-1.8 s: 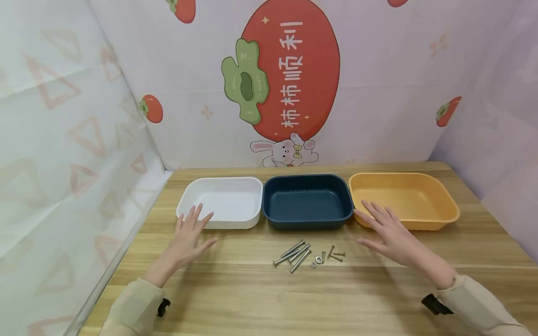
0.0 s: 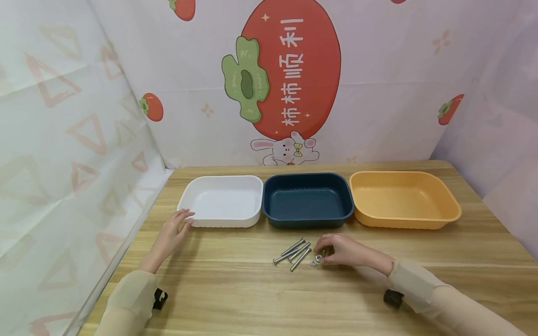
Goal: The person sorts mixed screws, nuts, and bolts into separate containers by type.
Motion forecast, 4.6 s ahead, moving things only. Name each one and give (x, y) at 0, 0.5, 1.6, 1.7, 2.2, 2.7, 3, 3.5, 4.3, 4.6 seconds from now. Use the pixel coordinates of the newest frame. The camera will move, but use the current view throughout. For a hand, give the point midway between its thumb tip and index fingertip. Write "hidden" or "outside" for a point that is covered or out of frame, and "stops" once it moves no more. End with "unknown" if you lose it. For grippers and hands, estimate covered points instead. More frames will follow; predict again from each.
large silver hex nut: (319, 258) (319, 259) (309, 249) (306, 248) (292, 239) (274, 227) (264, 220) (253, 214) (229, 197) (229, 197)
right hand: (318, 259) (317, 262) (309, 253) (306, 251) (290, 242) (272, 230) (262, 222) (252, 215) (253, 211) (257, 214)

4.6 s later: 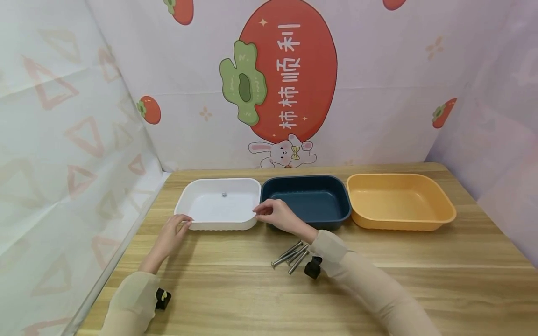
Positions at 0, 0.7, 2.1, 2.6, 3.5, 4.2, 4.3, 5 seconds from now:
small silver hex nut: (311, 266) (311, 266) (311, 266) (311, 266) (311, 265) (309, 265) (309, 264) (298, 253)
right hand: (255, 216) (265, 230) (301, 262) (306, 266) (310, 269) (308, 269) (308, 268) (298, 256)

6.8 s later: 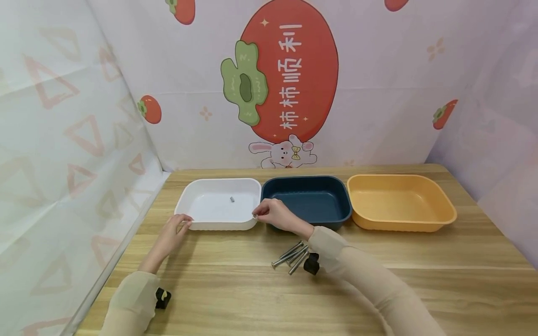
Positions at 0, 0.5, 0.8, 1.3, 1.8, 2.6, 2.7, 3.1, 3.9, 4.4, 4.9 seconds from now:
small silver hex nut: (256, 217) (251, 212) (232, 196) stops
left hand: (190, 224) (190, 224) (190, 223) (192, 221) (208, 214) (246, 211) (250, 212) (264, 218) (275, 224) stops
right hand: (254, 217) (249, 213) (249, 213) (256, 222) (271, 232) (297, 249) (300, 252) (305, 257) (306, 259) stops

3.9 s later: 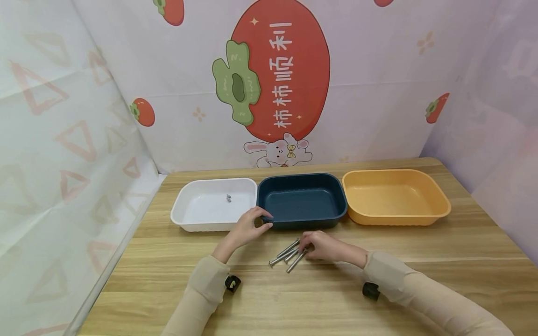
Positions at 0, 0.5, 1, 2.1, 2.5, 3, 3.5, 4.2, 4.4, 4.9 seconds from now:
long silver bolt: (297, 260) (298, 262) (297, 263) (297, 250) (297, 241) (300, 230) (303, 221) (304, 212) (305, 209) (306, 205)
right hand: (303, 257) (305, 259) (304, 259) (306, 249) (308, 241) (309, 231) (313, 222) (315, 212) (315, 210) (316, 204)

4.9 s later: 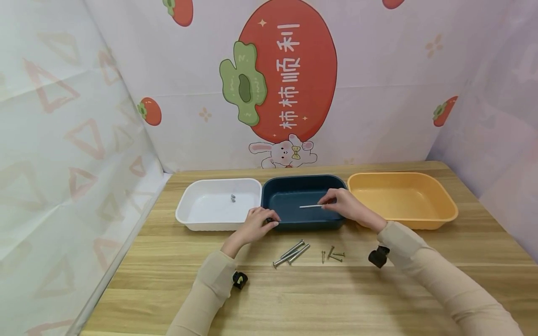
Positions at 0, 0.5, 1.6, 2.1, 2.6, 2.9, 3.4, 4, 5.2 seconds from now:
long silver bolt: (313, 206) (318, 217) stops
right hand: (321, 206) (320, 206) (311, 223) (308, 235) (308, 245) (308, 248) (307, 251) (307, 252) (306, 257)

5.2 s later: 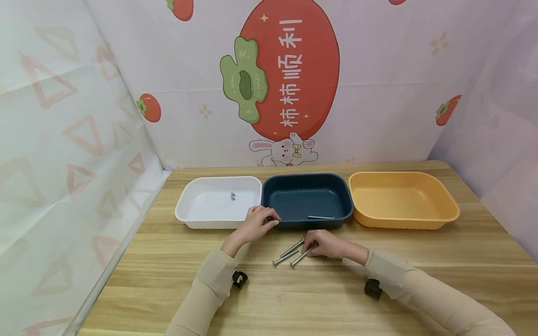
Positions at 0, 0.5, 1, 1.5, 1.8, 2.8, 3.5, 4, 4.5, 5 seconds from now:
long silver bolt: (302, 257) (302, 257) (302, 250) (303, 245) (304, 240) (309, 217) (310, 208) (311, 204) stops
right hand: (306, 256) (307, 256) (307, 250) (311, 246) (312, 241) (316, 217) (318, 209) (318, 205) (315, 206) (313, 210)

